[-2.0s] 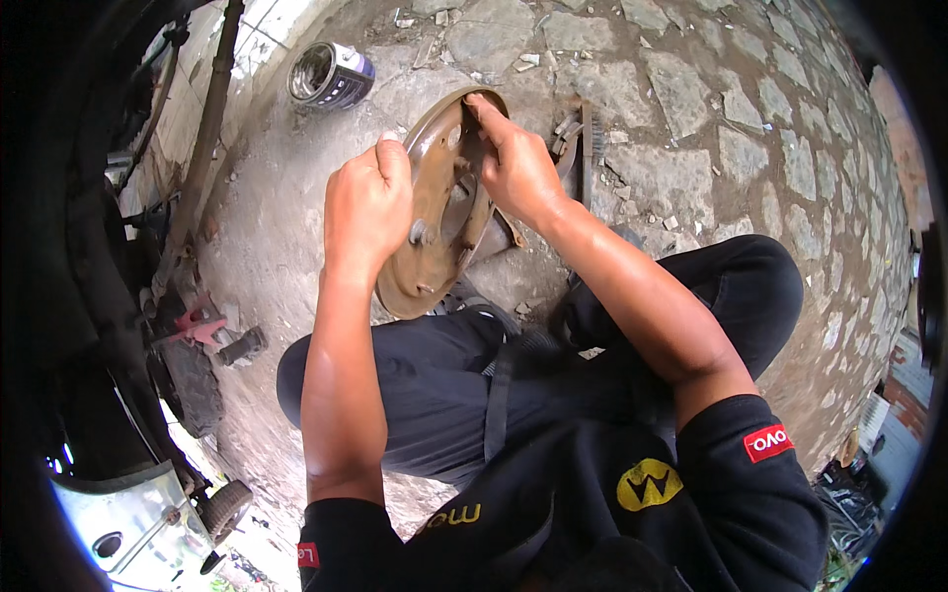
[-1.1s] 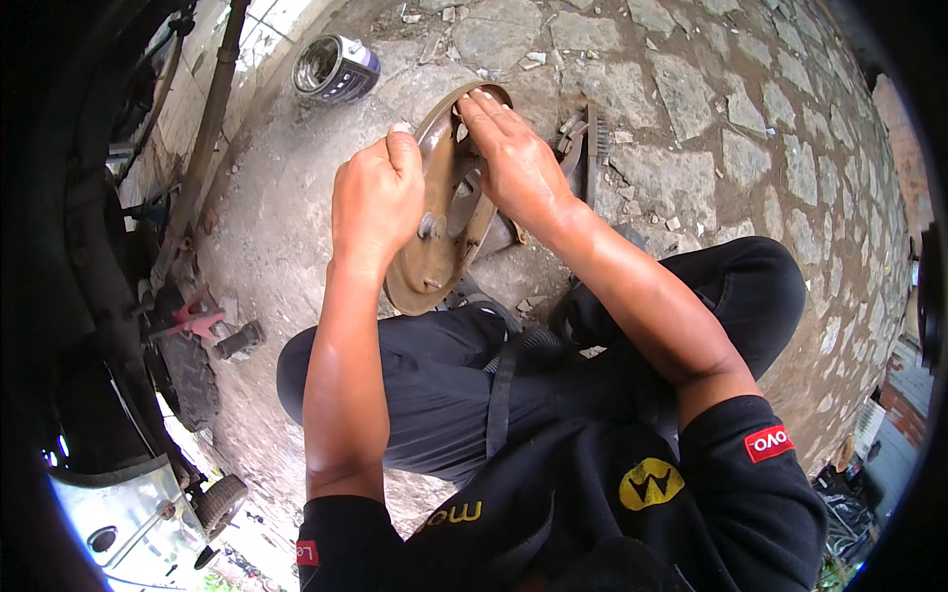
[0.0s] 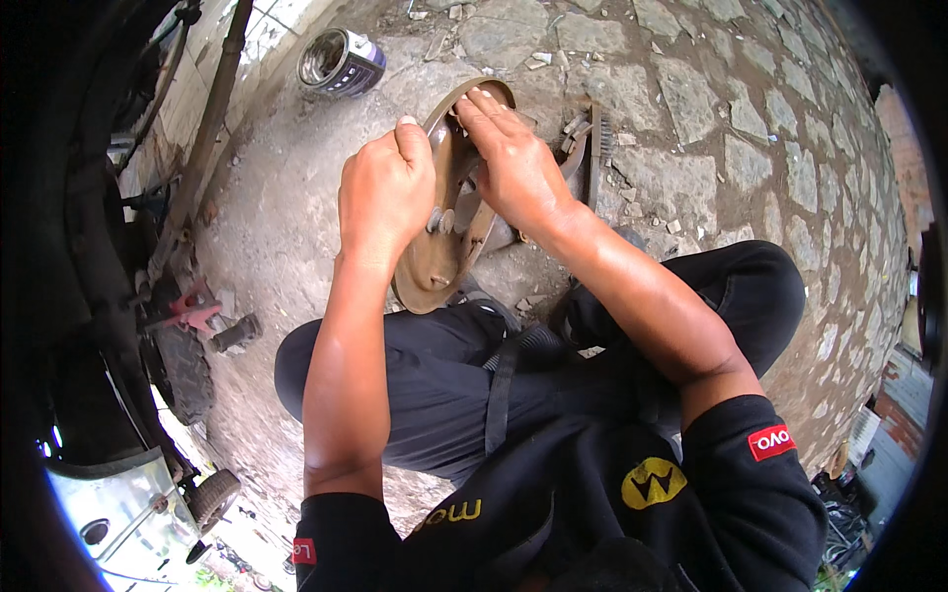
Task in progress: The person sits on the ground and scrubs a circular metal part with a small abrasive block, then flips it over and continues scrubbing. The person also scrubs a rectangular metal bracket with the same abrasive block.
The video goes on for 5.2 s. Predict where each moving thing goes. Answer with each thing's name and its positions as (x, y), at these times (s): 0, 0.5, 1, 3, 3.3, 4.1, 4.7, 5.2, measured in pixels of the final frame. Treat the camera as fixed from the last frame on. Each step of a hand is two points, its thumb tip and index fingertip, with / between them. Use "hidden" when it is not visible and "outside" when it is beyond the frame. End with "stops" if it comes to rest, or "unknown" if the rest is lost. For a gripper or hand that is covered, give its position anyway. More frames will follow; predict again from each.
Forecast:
round rusty metal backing plate: (452, 195) (453, 202) (450, 199) (447, 198) (444, 186) (433, 189) (436, 186) (441, 185)
reddish-brown abrasive pad: (458, 114) (470, 110) (460, 113) (472, 111) (497, 115) (443, 100) (490, 107) (500, 115)
left hand: (408, 117)/(417, 158) (412, 121)/(422, 162) (410, 119)/(418, 160) (376, 121)/(404, 167) (370, 107)/(385, 155) (352, 119)/(356, 172) (362, 116)/(359, 161) (375, 116)/(367, 155)
right hand: (485, 156)/(466, 99) (494, 153)/(478, 95) (494, 157)/(467, 99) (502, 155)/(475, 101) (494, 127)/(491, 107) (462, 124)/(454, 89) (499, 135)/(485, 96) (514, 140)/(501, 106)

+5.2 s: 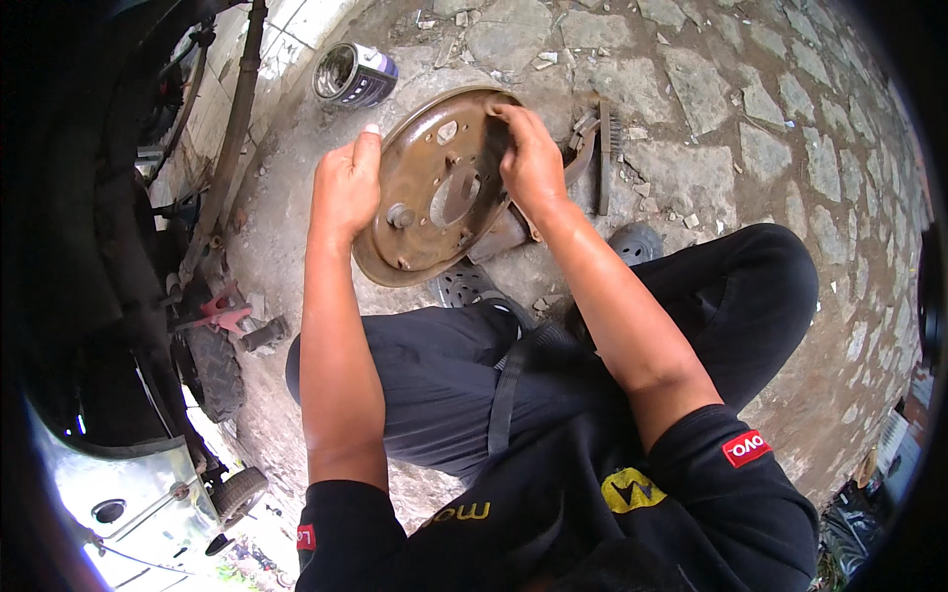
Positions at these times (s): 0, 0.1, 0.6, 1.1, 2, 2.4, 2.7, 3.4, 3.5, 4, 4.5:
reddish-brown abrasive pad: (495, 115) (482, 113) (491, 116) (500, 112) (494, 118) (491, 113) (483, 110) (517, 98) (483, 78) (442, 99) (482, 92)
left hand: (370, 126)/(370, 162) (374, 125)/(372, 162) (382, 126)/(382, 162) (387, 127)/(386, 163) (382, 131)/(384, 164) (382, 124)/(384, 156) (384, 124)/(384, 155) (383, 118)/(386, 153) (386, 120)/(392, 156) (395, 128)/(395, 163) (396, 131)/(399, 169)
right hand: (512, 139)/(495, 107) (512, 137)/(488, 102) (521, 144)/(496, 106) (527, 145)/(502, 109) (519, 139)/(494, 106) (512, 131)/(485, 101) (501, 133)/(475, 101) (520, 113)/(511, 80) (495, 118)/(478, 80) (490, 132)/(452, 88) (503, 140)/(466, 90)

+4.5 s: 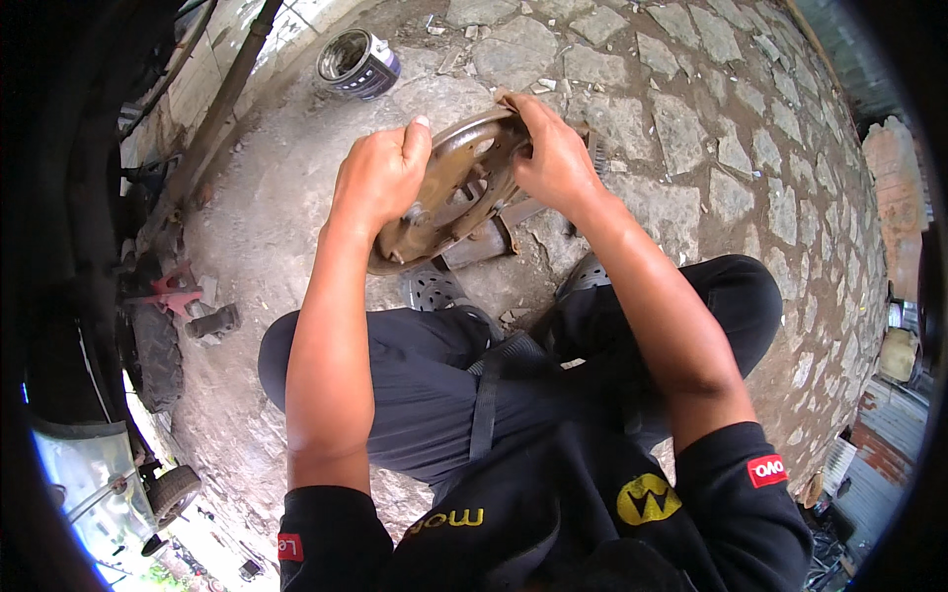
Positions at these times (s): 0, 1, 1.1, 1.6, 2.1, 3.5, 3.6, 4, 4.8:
round rusty metal backing plate: (452, 186) (466, 182) (466, 182) (466, 183) (463, 180) (461, 184) (458, 184) (442, 192) (430, 199)
reddish-brown abrasive pad: (508, 104) (506, 124) (492, 125) (499, 130) (507, 117) (537, 139) (536, 149) (505, 159) (472, 165)
left hand: (423, 122)/(409, 161) (430, 144)/(416, 171) (434, 142)/(419, 174) (430, 138)/(420, 170) (426, 134)/(411, 171) (400, 131)/(394, 166) (391, 132)/(385, 168) (367, 137)/(365, 176) (373, 150)/(361, 186)
right hand: (517, 151)/(494, 98) (543, 180)/(508, 123) (535, 186)/(494, 125) (527, 190)/(500, 126) (523, 188)/(508, 118) (559, 172)/(543, 118) (558, 178)/(532, 136) (532, 204)/(506, 153) (502, 215)/(492, 148)

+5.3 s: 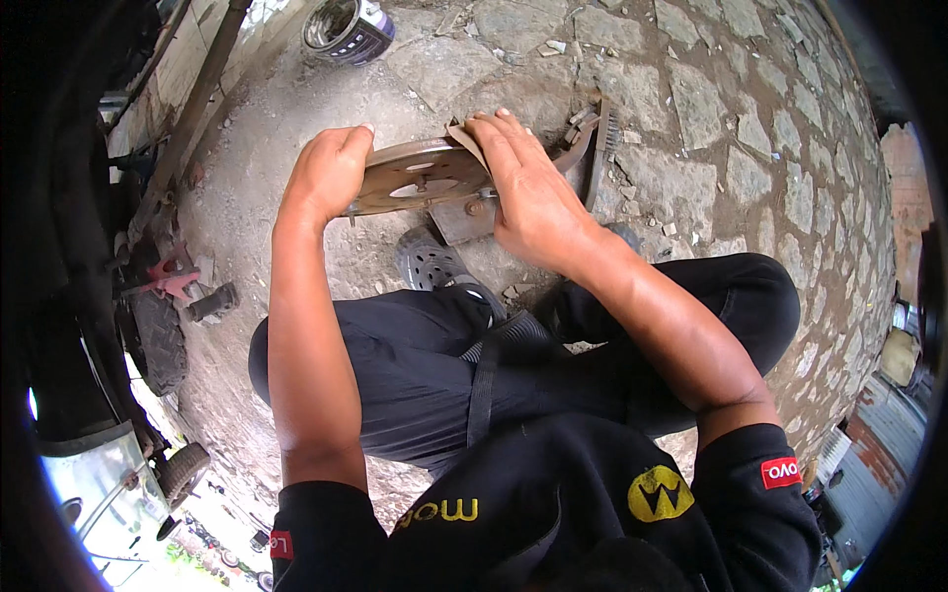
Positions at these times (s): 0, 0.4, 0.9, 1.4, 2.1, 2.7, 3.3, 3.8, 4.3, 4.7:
reddish-brown abrasive pad: (465, 141) (495, 134) (474, 121) (467, 123) (487, 132) (477, 134) (462, 139) (446, 143) (441, 145) (453, 144)
left hand: (366, 129)/(353, 164) (363, 128)/(352, 163) (363, 127)/(353, 163) (364, 126)/(353, 161) (362, 125)/(350, 160) (365, 127)/(354, 161) (368, 129)/(357, 163) (377, 128)/(367, 162) (381, 130)/(373, 161) (380, 127)/(373, 156)
right hand: (510, 190)/(491, 119) (513, 179)/(496, 120) (510, 172)/(489, 108) (503, 185)/(488, 107) (513, 180)/(494, 123) (531, 171)/(489, 119) (481, 178)/(461, 144) (452, 131)/(467, 172) (474, 122)/(455, 153) (481, 140)/(490, 175)

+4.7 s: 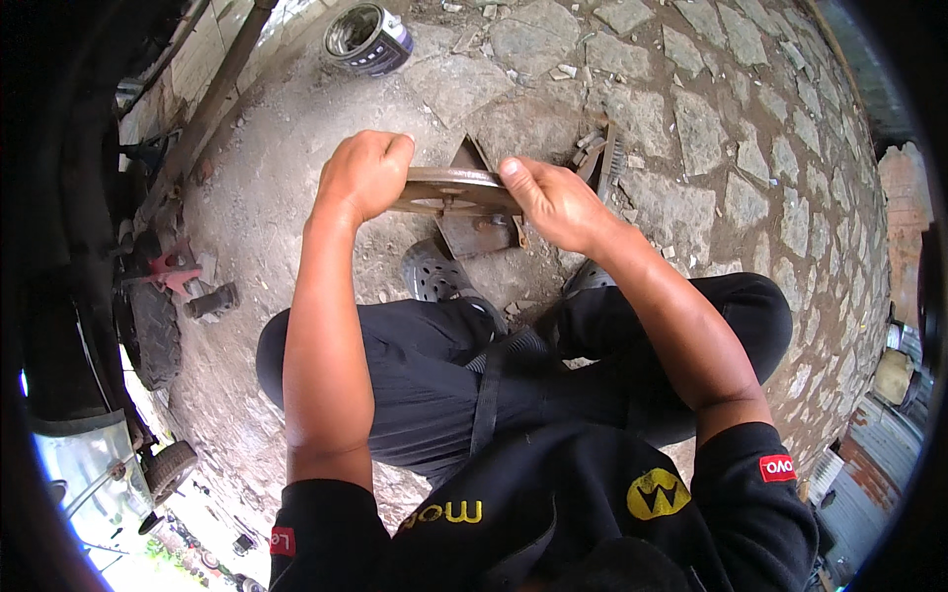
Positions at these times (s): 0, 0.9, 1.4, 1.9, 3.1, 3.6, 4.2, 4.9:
round rusty metal backing plate: (449, 189) (442, 190) (443, 191) (445, 188) (441, 192) (440, 193) (440, 193) (407, 200)
reddish-brown abrasive pad: (476, 159) (498, 159) (489, 168) hidden hidden (492, 164) (490, 162) (464, 202)
left hand: (404, 137)/(393, 165) (393, 134)/(381, 162) (395, 141)/(386, 169) (396, 142)/(388, 170) (399, 146)/(394, 171) (396, 148)/(395, 168) (384, 150)/(383, 173) (352, 153)/(331, 155)
right hand: (504, 157)/(505, 191) (514, 156)/(505, 176) (495, 163)/(496, 177) (497, 163)/(502, 179) (470, 149)/(484, 188) (490, 180)/(498, 168) (499, 169)/(498, 161) (485, 226)/(447, 186)

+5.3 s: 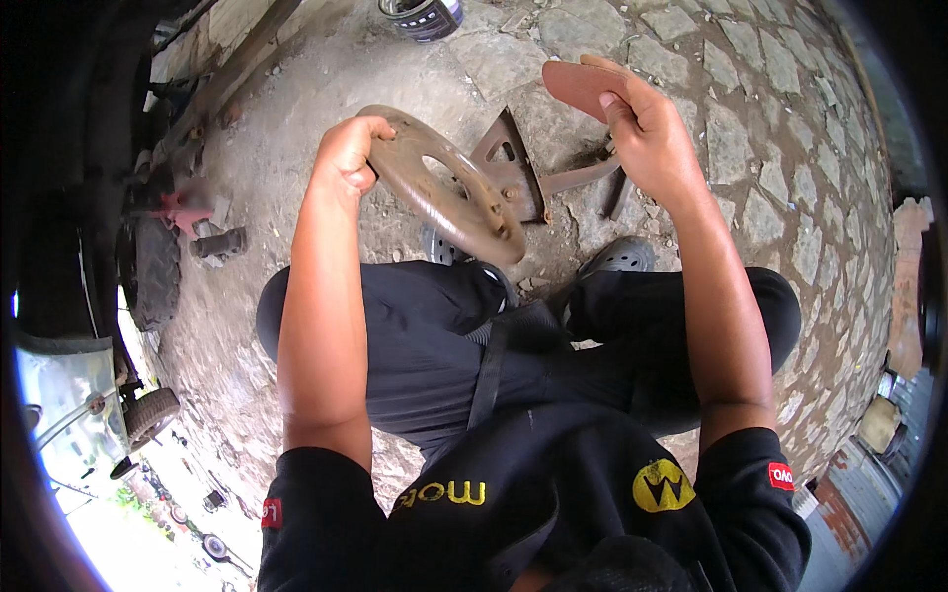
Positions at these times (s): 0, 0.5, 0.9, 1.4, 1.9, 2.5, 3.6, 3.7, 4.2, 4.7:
round rusty metal backing plate: (441, 182) (456, 142) (464, 143) (458, 165) (455, 175) (461, 141) (471, 129) (471, 127) (461, 130) (455, 137)
reddish-brown abrasive pad: (581, 89) (581, 109) (502, 110) (506, 57) (481, 68) (488, 168) (479, 161) (488, 178) (484, 171) (479, 171)
left hand: (388, 124)/(396, 118) (430, 97)/(442, 66) (439, 90)/(454, 69) (459, 158)/(483, 93) (456, 172)/(486, 114) (457, 119)/(464, 61) (467, 97)/(472, 57) (467, 91)/(472, 51) (454, 93)/(459, 51) (443, 109)/(444, 66)
right hand: (607, 98)/(585, 62) (588, 113)/(577, 94) (516, 121)/(501, 92) (516, 126)/(490, 62) (510, 130)/(469, 77) (499, 204)/(493, 151) (480, 185)/(482, 167) (483, 178)/(487, 174) (473, 177)/(486, 166) (480, 170)/(475, 168)

